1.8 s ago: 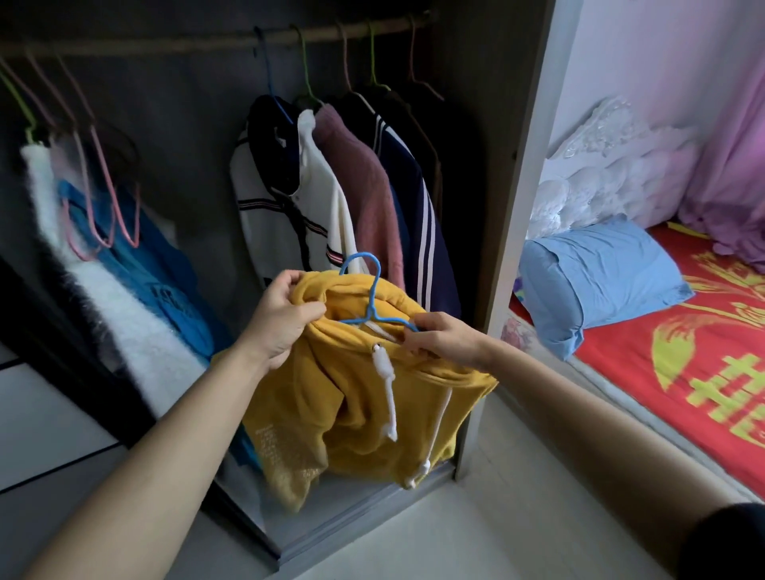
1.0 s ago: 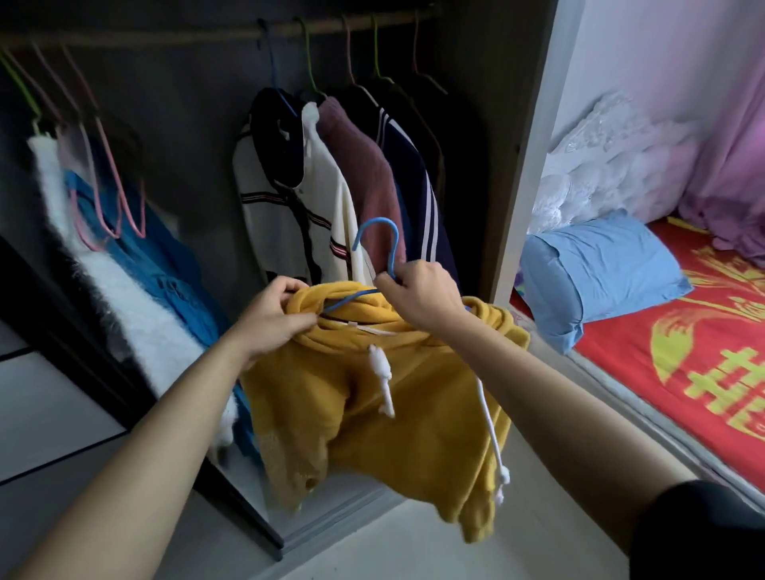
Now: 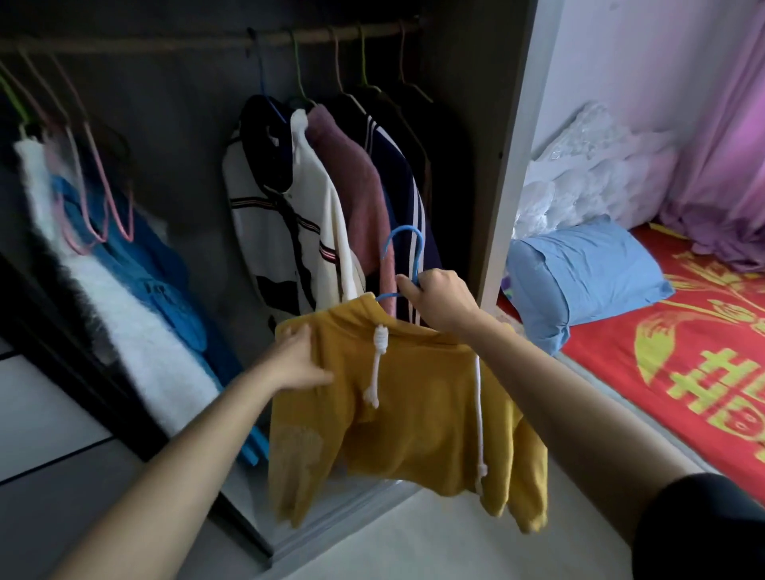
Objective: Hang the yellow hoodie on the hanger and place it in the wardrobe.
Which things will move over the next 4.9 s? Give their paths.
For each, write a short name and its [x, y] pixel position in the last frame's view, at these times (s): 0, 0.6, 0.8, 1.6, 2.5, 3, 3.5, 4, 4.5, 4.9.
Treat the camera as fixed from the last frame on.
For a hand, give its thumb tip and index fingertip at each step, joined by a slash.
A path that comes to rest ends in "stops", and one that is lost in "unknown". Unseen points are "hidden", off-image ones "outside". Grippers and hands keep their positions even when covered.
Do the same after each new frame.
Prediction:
yellow hoodie: [412, 407] [396, 384] [385, 390] [396, 397] [408, 396] [401, 370] [377, 371] [351, 359] [294, 341] [263, 282]
blue hanger: [412, 277] [410, 292] [409, 277] [401, 293] [420, 287] [397, 279] [398, 263] [357, 246] [259, 189] [236, 134]
left hand: [343, 374]/[312, 341] [277, 313]/[291, 306] [271, 333]/[282, 335] [380, 328]/[370, 344] [374, 323]/[371, 324] [365, 313]/[353, 304] [357, 288]/[341, 286] [319, 275]/[299, 273] [224, 230]/[222, 223] [208, 174]/[196, 156]
right hand: [400, 275]/[422, 305] [402, 303]/[420, 320] [403, 290]/[420, 310] [389, 300]/[415, 318] [411, 294]/[427, 312] [391, 290]/[402, 300] [433, 277]/[433, 296] [403, 258]/[404, 258] [290, 201]/[300, 222] [251, 145]/[259, 165]

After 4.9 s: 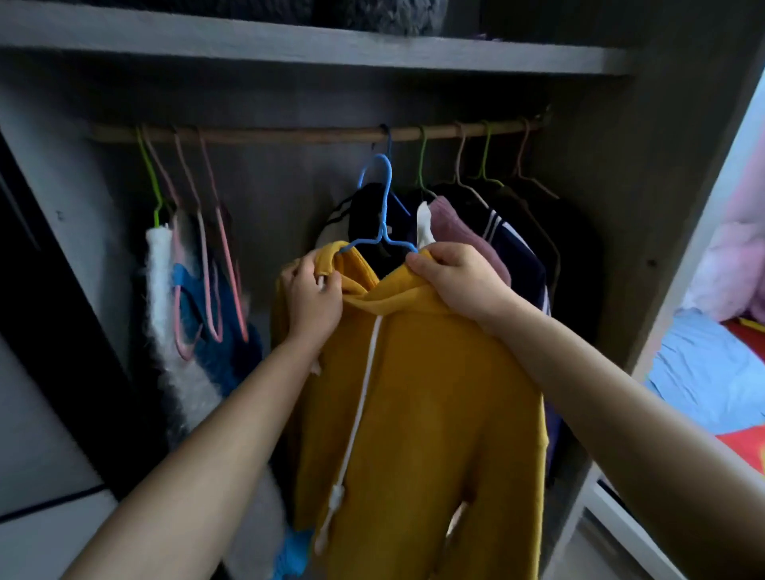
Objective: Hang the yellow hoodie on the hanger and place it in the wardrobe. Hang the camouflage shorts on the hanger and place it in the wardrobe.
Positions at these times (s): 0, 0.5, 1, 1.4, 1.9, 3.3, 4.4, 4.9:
yellow hoodie: [412, 419] [395, 297] [363, 314] [363, 314] [363, 314] [363, 314] hidden hidden
blue hanger: [384, 233] [357, 176] [357, 193] [357, 193] hidden hidden hidden hidden
left hand: [334, 269]/[322, 248] [327, 210]/[333, 202] [331, 259]/[324, 243] [429, 460]/[427, 434] outside outside outside outside
right hand: [407, 250]/[406, 269] [368, 183]/[372, 190] [382, 235]/[398, 212] [509, 501]/[547, 472] outside outside outside outside

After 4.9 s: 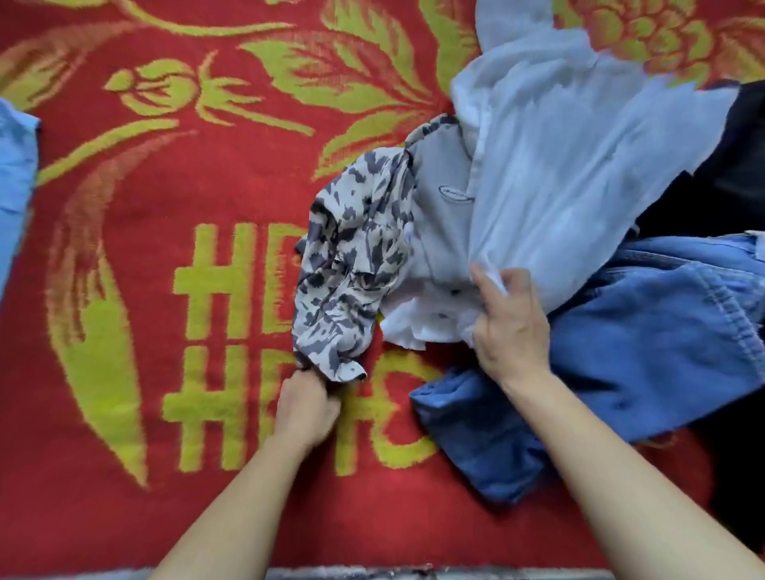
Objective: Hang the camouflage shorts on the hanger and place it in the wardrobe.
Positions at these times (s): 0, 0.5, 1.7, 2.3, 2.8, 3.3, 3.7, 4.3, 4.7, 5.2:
camouflage shorts: [353, 257] [336, 286] [341, 377] [323, 353] [247, 400] hidden hidden outside outside outside
white garment: [568, 161] [524, 245] stops
left hand: [328, 388]/[325, 369] [232, 477]/[250, 478] outside/[192, 532] [202, 559]/outside outside unknown
right hand: [486, 314]/[472, 272] [359, 357]/[318, 318] [464, 528]/[465, 511] [240, 579]/[266, 493] [254, 568]/[303, 509] unknown

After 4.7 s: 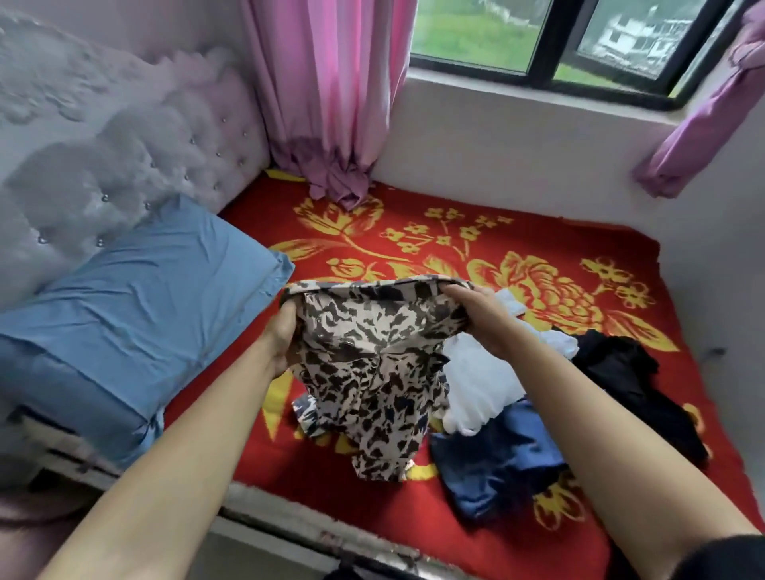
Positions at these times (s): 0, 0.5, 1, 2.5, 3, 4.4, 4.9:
camouflage shorts: [373, 365] [363, 470] outside hidden hidden hidden hidden
left hand: [303, 295]/[328, 321] [215, 453]/[225, 450] unknown
right hand: [437, 292]/[436, 299] [395, 369]/[411, 406] outside unknown

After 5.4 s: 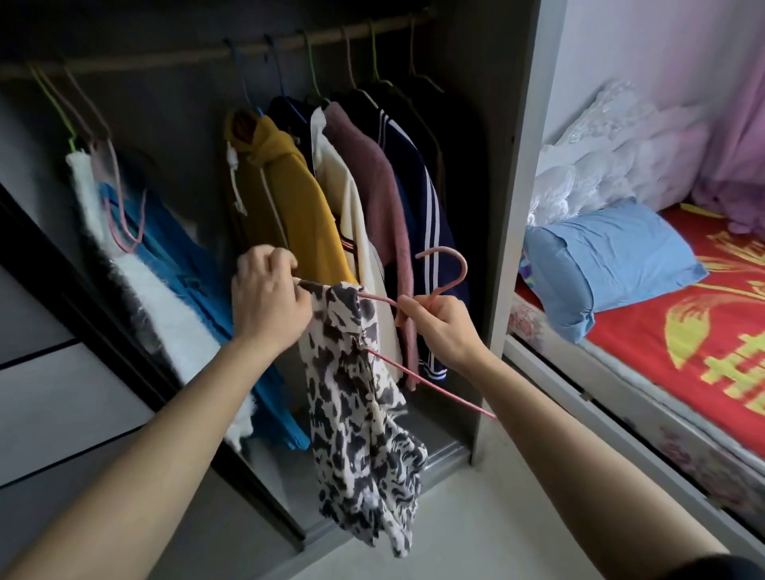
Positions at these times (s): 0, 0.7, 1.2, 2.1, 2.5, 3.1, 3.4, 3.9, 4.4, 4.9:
camouflage shorts: [359, 413] [353, 371] [344, 398] [343, 403] [332, 392] [366, 410] [370, 408] [366, 393] [379, 393] [390, 405]
pink hanger: [400, 335] [409, 278] [423, 310] [360, 327] [326, 312] [352, 308] [352, 308] [310, 330] [345, 334] [368, 333]
left hand: [300, 281]/[291, 270] [334, 260]/[332, 269] [339, 273]/[330, 290] [294, 306]/[288, 321] [258, 308]/[263, 320] [305, 307]/[310, 317] [302, 304]/[313, 321] [313, 294]/[305, 325] [365, 297]/[345, 314] [356, 308]/[361, 317]
right hand: [403, 295]/[398, 326] [408, 368]/[425, 371] [388, 410]/[386, 412] [406, 360]/[411, 375] [425, 359]/[429, 354] [423, 346]/[410, 339] [442, 325]/[425, 324] [474, 337]/[458, 324] [423, 314]/[411, 302] [389, 315]/[398, 308]

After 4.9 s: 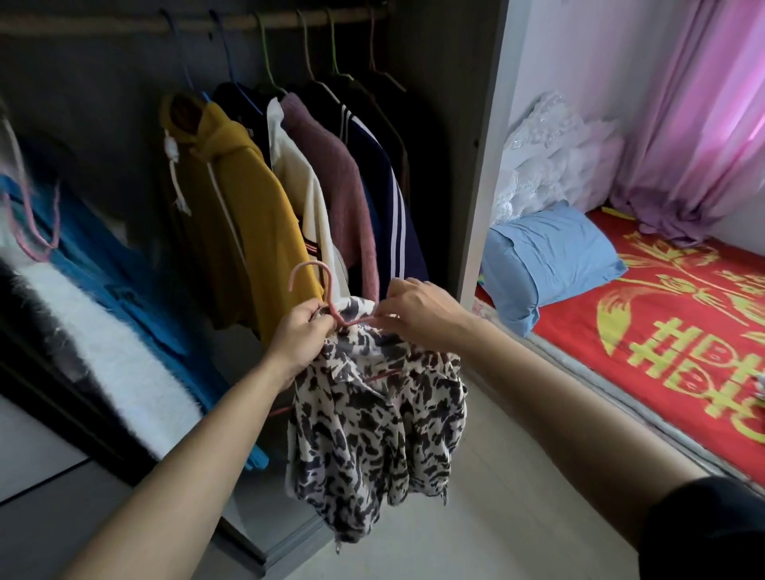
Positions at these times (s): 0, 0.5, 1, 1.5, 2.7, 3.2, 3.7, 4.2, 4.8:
camouflage shorts: [371, 419] [361, 413] [380, 368] [351, 364] [213, 277] [218, 242] [200, 230] [200, 230] hidden
pink hanger: [347, 344] [353, 310] [356, 268] [346, 247] [162, 127] [183, 118] [188, 126] [188, 126] hidden
left hand: [330, 318]/[335, 326] [296, 273]/[296, 271] [321, 271]/[316, 269] [347, 206]/[345, 223] [153, 108]/[157, 108] [174, 107]/[186, 112] [222, 275]/[218, 264] [361, 390]/[345, 363] outside
right hand: [367, 323]/[373, 315] [385, 286]/[394, 291] [389, 240]/[398, 246] [408, 237]/[407, 239] [180, 157]/[174, 158] [207, 160]/[222, 177] [269, 279]/[290, 247] [432, 394]/[459, 361] outside

